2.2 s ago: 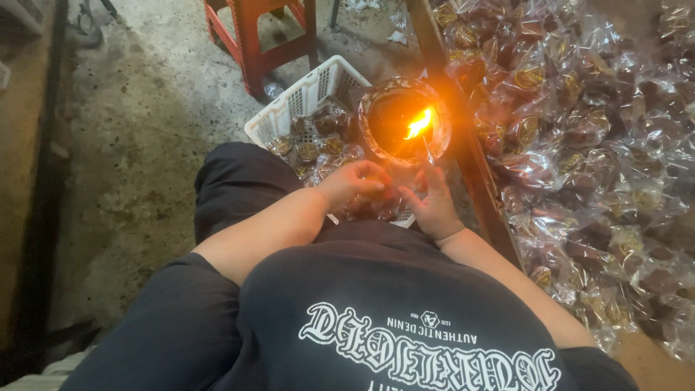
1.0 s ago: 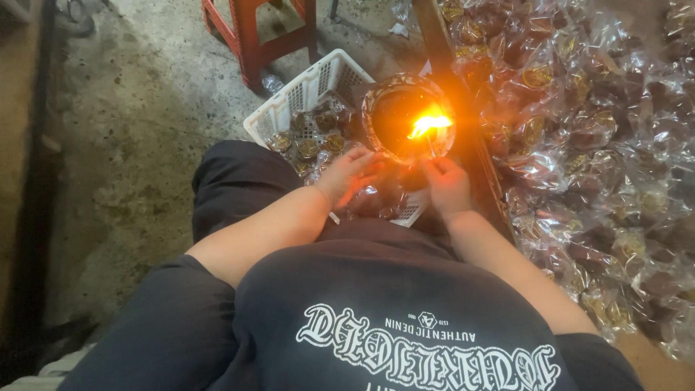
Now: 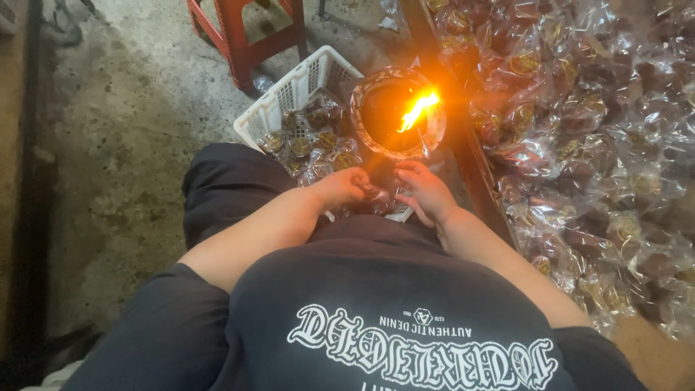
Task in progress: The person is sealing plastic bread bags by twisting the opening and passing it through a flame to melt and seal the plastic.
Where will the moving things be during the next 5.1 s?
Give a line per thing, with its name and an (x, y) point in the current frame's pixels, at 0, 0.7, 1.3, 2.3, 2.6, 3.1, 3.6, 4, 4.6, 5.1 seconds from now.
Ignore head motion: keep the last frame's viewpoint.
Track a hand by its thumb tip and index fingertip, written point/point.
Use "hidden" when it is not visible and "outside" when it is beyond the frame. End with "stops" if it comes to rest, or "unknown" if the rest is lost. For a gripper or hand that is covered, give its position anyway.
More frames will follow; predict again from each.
bread in clear plastic bag: (377, 197) (357, 195) (359, 196) hidden hidden hidden hidden hidden hidden hidden
bread in clear plastic bag: hidden hidden hidden (434, 163) (377, 191) (374, 193) (409, 166) (383, 185) hidden hidden
left hand: (364, 199)/(369, 183) (359, 178)/(347, 169) (360, 177)/(352, 170) (381, 182)/(381, 174) (377, 182)/(379, 168) (381, 170)/(384, 167) (371, 159)/(372, 151) (375, 182)/(380, 168) (333, 152)/(325, 146) (373, 172)/(372, 168)
right hand: (398, 173)/(401, 165) (415, 181)/(412, 175) (436, 170)/(433, 164) (453, 159)/(462, 158) (391, 178)/(398, 162) (382, 187)/(381, 187) (410, 148)/(415, 147) (387, 168)/(389, 176) (507, 155)/(512, 140) (490, 154)/(505, 144)

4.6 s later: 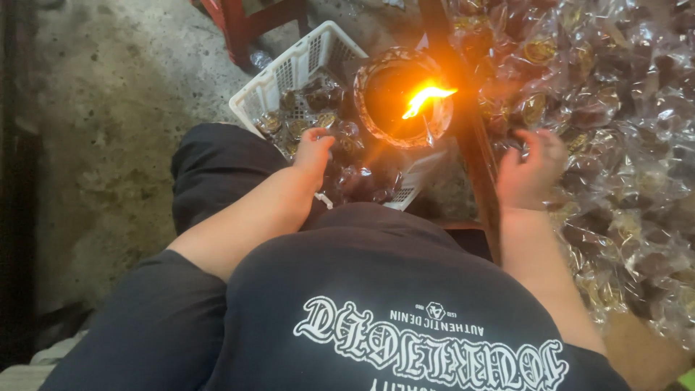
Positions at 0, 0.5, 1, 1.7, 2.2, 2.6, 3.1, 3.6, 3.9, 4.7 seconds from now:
bread in clear plastic bag: hidden (520, 145) (381, 166) (378, 180) (405, 160) (380, 191) hidden hidden hidden hidden
left hand: (332, 139)/(324, 132) (374, 162)/(373, 158) (380, 167)/(383, 149) (380, 157)/(380, 153) (382, 171)/(382, 155) (380, 202)/(380, 181) (319, 144)/(315, 146) (282, 174)/(278, 158) (268, 234)/(255, 199) (247, 231)/(235, 204)
right hand: (513, 149)/(519, 134) (497, 149)/(513, 139) (389, 180)/(398, 159) (387, 168)/(388, 164) (410, 138)/(409, 145) (392, 172)/(399, 170) (492, 201)/(520, 179) (513, 168)/(541, 154) (503, 117)/(551, 90) (490, 123)/(531, 100)

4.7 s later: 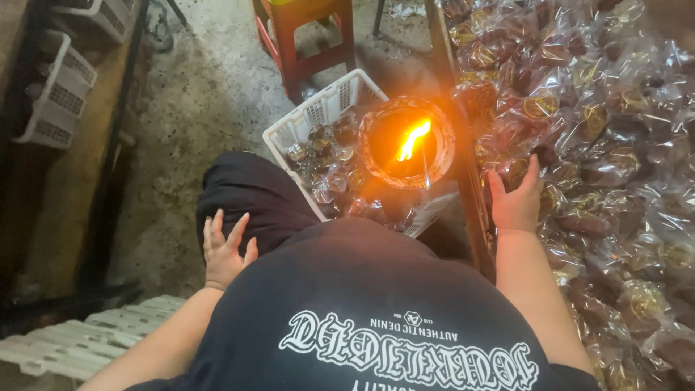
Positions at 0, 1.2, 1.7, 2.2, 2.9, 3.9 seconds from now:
bread in clear plastic bag: (515, 174) (519, 175) (534, 175) (397, 211) (411, 228) (395, 218)
left hand: (255, 242)/(248, 218) (254, 238)/(252, 217) (252, 238)/(250, 219) (401, 205)/(410, 180) (419, 204)/(417, 202) (392, 221)/(402, 202)
right hand: (490, 173)/(536, 156) (500, 174)/(524, 163) (511, 173)/(540, 161) (423, 196)/(427, 176) (418, 201)/(420, 201) (399, 208)/(408, 216)

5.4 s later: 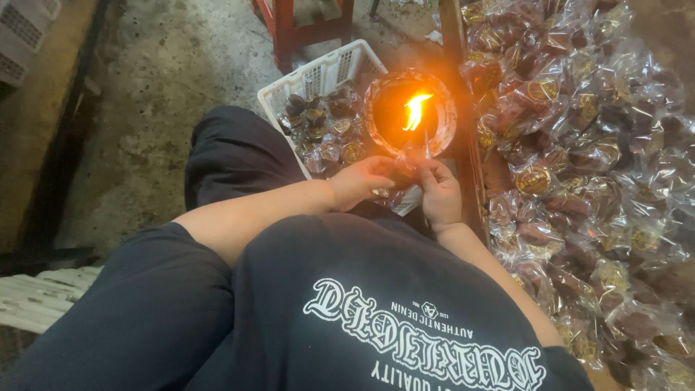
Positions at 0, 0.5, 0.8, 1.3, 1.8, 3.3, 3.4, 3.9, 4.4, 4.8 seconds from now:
bread in clear plastic bag: (400, 174) (385, 182) (414, 164) (392, 183) hidden hidden hidden hidden hidden hidden
bread in clear plastic bag: hidden hidden hidden hidden (519, 158) (404, 169) (409, 167) (394, 186) hidden hidden
bread in clear plastic bag: hidden hidden hidden hidden hidden hidden hidden hidden (541, 150) (565, 152)
left hand: (400, 183)/(400, 159) (386, 158)/(388, 153) (379, 157)/(380, 148) (391, 184)/(396, 171) (378, 181)/(372, 163) (378, 149)/(377, 141) (378, 152)/(380, 147) (392, 186)/(397, 171) (381, 179)/(378, 161) (391, 173)/(395, 167)
right hand: (420, 165)/(418, 167) (391, 173)/(390, 174) (419, 144)/(422, 147) (394, 168)/(397, 174) (503, 170)/(523, 153) (408, 153)/(412, 156) (410, 147)/(414, 152) (396, 169)/(402, 166) (525, 154)/(547, 143) (576, 153)/(573, 150)

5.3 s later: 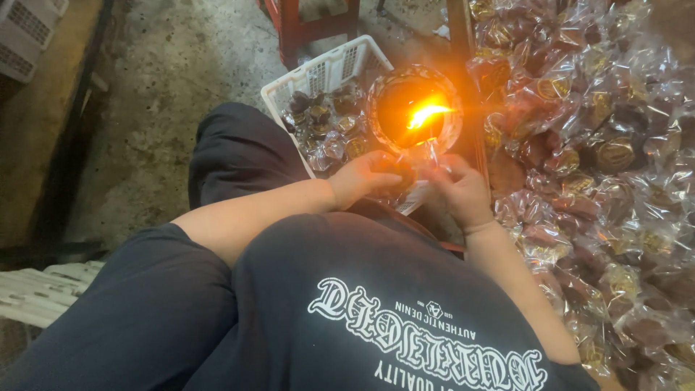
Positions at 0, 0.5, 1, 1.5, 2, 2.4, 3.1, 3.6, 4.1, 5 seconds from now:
bread in clear plastic bag: (395, 174) (399, 190) (411, 172) (401, 179) (387, 185) hidden hidden hidden hidden hidden
bread in clear plastic bag: hidden hidden hidden hidden (537, 150) (541, 150) (409, 169) (402, 189) (416, 163) (370, 166)
left hand: (404, 177)/(401, 159) (407, 171)/(404, 170) (381, 149)/(381, 142) (396, 182)/(390, 164) (381, 192)/(391, 177) (379, 176)/(373, 154) (405, 172)/(401, 140) (410, 171)/(409, 165) (379, 147)/(380, 141) (361, 171)/(365, 156)
right hand: (424, 170)/(431, 164) (410, 172)/(408, 175) (412, 155)/(417, 159) (404, 153)/(403, 162) (431, 164)/(433, 160) (518, 163)/(550, 152) (424, 179)/(438, 139) (404, 166)/(415, 162) (417, 147)/(422, 150) (421, 171)/(423, 164)

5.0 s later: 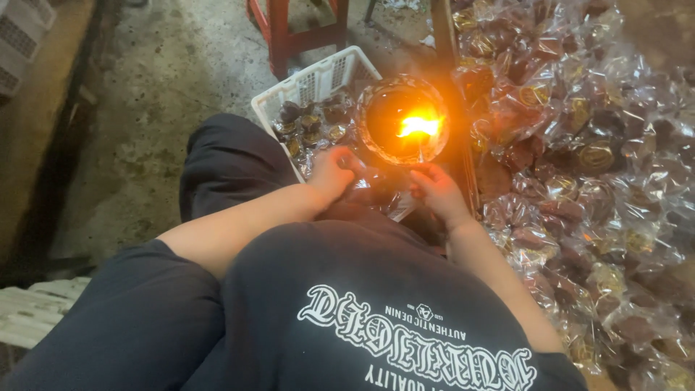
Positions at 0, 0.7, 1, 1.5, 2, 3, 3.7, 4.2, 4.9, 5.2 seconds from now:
bread in clear plastic bag: hidden hidden hidden hidden (587, 190) (390, 197) (385, 189) (391, 183) (402, 182) (401, 194)
left hand: (352, 179)/(355, 163) (322, 165)/(320, 146) (262, 156)/(250, 137) (265, 152)/(254, 139) (263, 155)/(252, 138) (403, 175)/(396, 175) (382, 146)/(381, 149) (387, 143)/(390, 144) (394, 189)/(406, 177) (384, 192)/(391, 185)
right hand: (411, 177)/(412, 170) (530, 90)/(562, 66) (499, 101)/(516, 92) (496, 163)/(520, 151) (562, 184)/(611, 176) (401, 174)/(397, 177) (385, 187)/(388, 170) (404, 173)/(402, 159) (410, 175)/(425, 163) (414, 176)/(414, 165)

